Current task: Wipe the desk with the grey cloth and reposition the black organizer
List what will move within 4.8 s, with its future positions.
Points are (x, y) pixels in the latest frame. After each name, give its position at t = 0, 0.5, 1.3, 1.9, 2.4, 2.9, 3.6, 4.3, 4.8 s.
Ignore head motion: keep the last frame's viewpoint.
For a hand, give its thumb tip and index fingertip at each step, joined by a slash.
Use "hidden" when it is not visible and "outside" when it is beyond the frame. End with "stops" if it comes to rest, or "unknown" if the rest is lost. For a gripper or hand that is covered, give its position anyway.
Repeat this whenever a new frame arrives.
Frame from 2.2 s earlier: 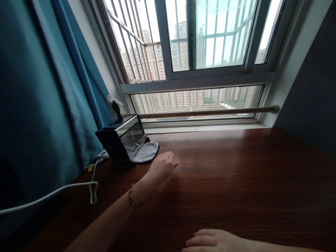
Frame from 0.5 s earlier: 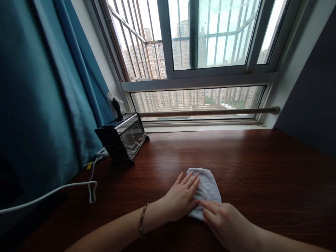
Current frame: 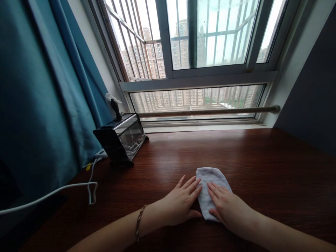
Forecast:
grey cloth: (213, 190) (240, 185) (245, 187) stops
black organizer: (121, 140) (121, 140) (131, 137) (139, 137) (158, 136) (198, 135) (216, 130) (209, 131) (209, 134)
left hand: (202, 221)/(206, 189) (148, 140)/(133, 125) (138, 139)/(113, 141) (151, 146)/(132, 142) unknown
right hand: (210, 212)/(204, 190) (230, 185)/(235, 188) (215, 182)/(209, 171) (154, 145)/(148, 138) (167, 152)/(164, 144) (204, 154)/(201, 144) (226, 140)/(221, 134) (219, 144)/(214, 136) unknown

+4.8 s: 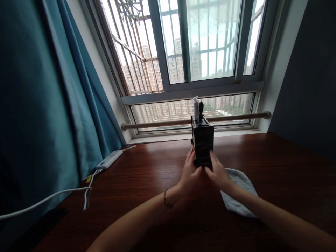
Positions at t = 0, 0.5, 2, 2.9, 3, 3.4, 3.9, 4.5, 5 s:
left hand: (201, 168)/(197, 151) (213, 249)/(226, 231) outside/(227, 230) outside/(227, 231) outside/(227, 231) outside/(226, 230) outside/(226, 231) stops

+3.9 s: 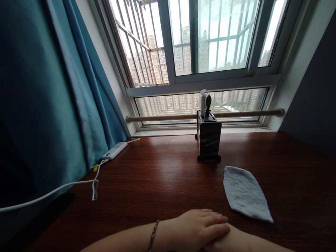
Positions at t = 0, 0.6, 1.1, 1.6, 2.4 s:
right hand: outside/(195, 249) outside outside/(196, 251) outside outside

